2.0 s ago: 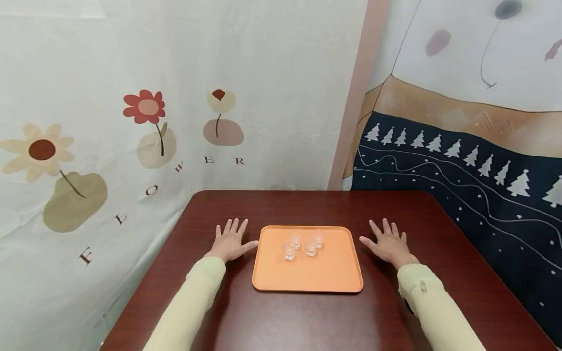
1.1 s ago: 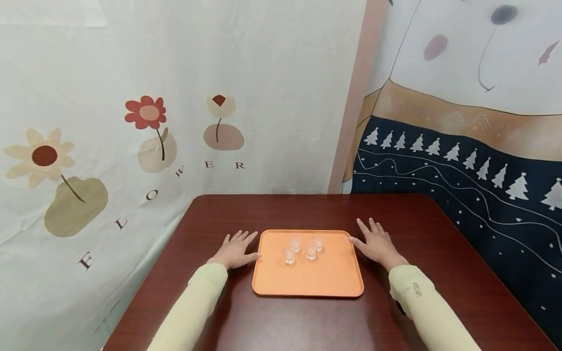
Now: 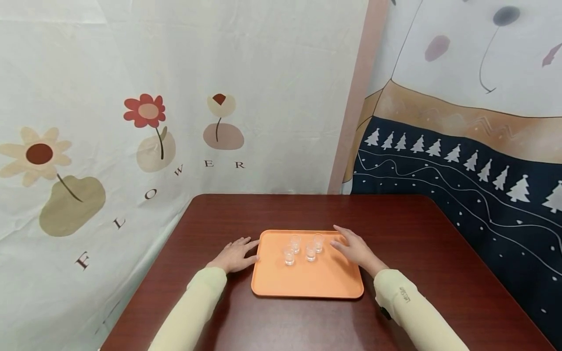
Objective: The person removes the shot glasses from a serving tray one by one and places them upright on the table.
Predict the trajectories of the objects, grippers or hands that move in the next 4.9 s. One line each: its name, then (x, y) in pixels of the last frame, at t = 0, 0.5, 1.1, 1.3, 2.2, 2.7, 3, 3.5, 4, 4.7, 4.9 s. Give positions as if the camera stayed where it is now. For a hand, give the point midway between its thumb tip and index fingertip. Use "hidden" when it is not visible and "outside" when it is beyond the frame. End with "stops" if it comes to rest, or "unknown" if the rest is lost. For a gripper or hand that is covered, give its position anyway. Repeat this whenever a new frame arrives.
clear shot glass: (319, 246) (319, 246) (319, 243) (320, 243) (364, 221) (370, 228) stops
right hand: (326, 235) (314, 240) (310, 244) (312, 241) (358, 221) (365, 228) (365, 229) (367, 227) (368, 217) (326, 238) (317, 244)

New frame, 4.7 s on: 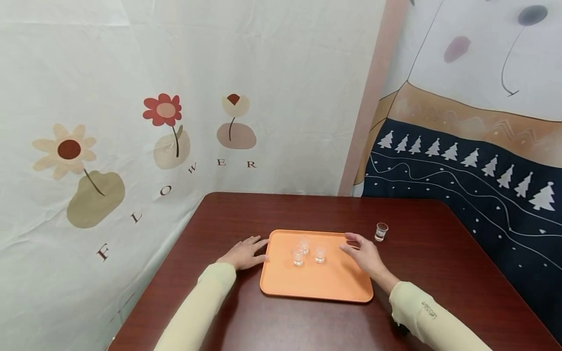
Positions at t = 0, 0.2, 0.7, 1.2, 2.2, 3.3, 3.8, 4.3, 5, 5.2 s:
clear shot glass: (321, 254) (321, 254) (320, 255) (324, 253) (361, 238) (382, 242) stops
right hand: (336, 241) (327, 246) (313, 253) (316, 252) (354, 238) (379, 240) (381, 228) (368, 218) (317, 241) (306, 248)

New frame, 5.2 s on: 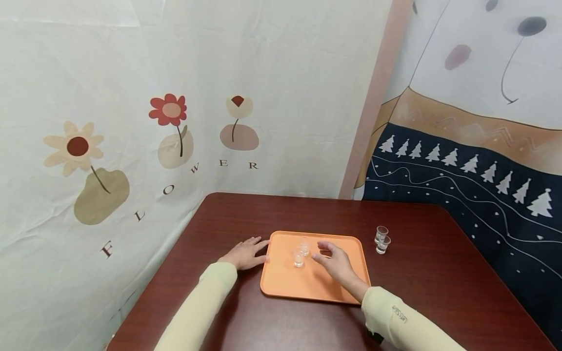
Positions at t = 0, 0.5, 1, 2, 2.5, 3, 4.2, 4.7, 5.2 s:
clear shot glass: (299, 259) (298, 260) (299, 260) (371, 252) (384, 255) stops
right hand: (307, 249) (293, 256) (291, 257) (364, 250) (381, 253) (385, 250) (333, 231) (303, 243) (298, 243)

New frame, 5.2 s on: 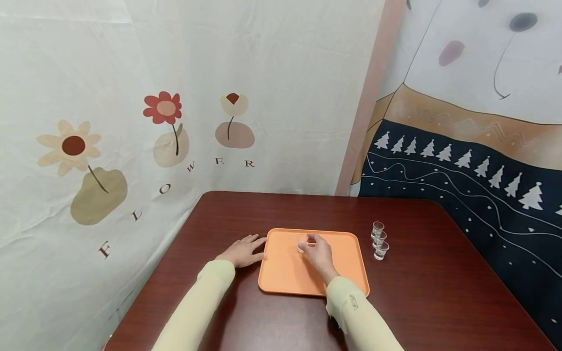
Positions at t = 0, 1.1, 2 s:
clear shot glass: (302, 245) (321, 242) (367, 255)
right hand: (295, 240) (313, 238) (360, 253)

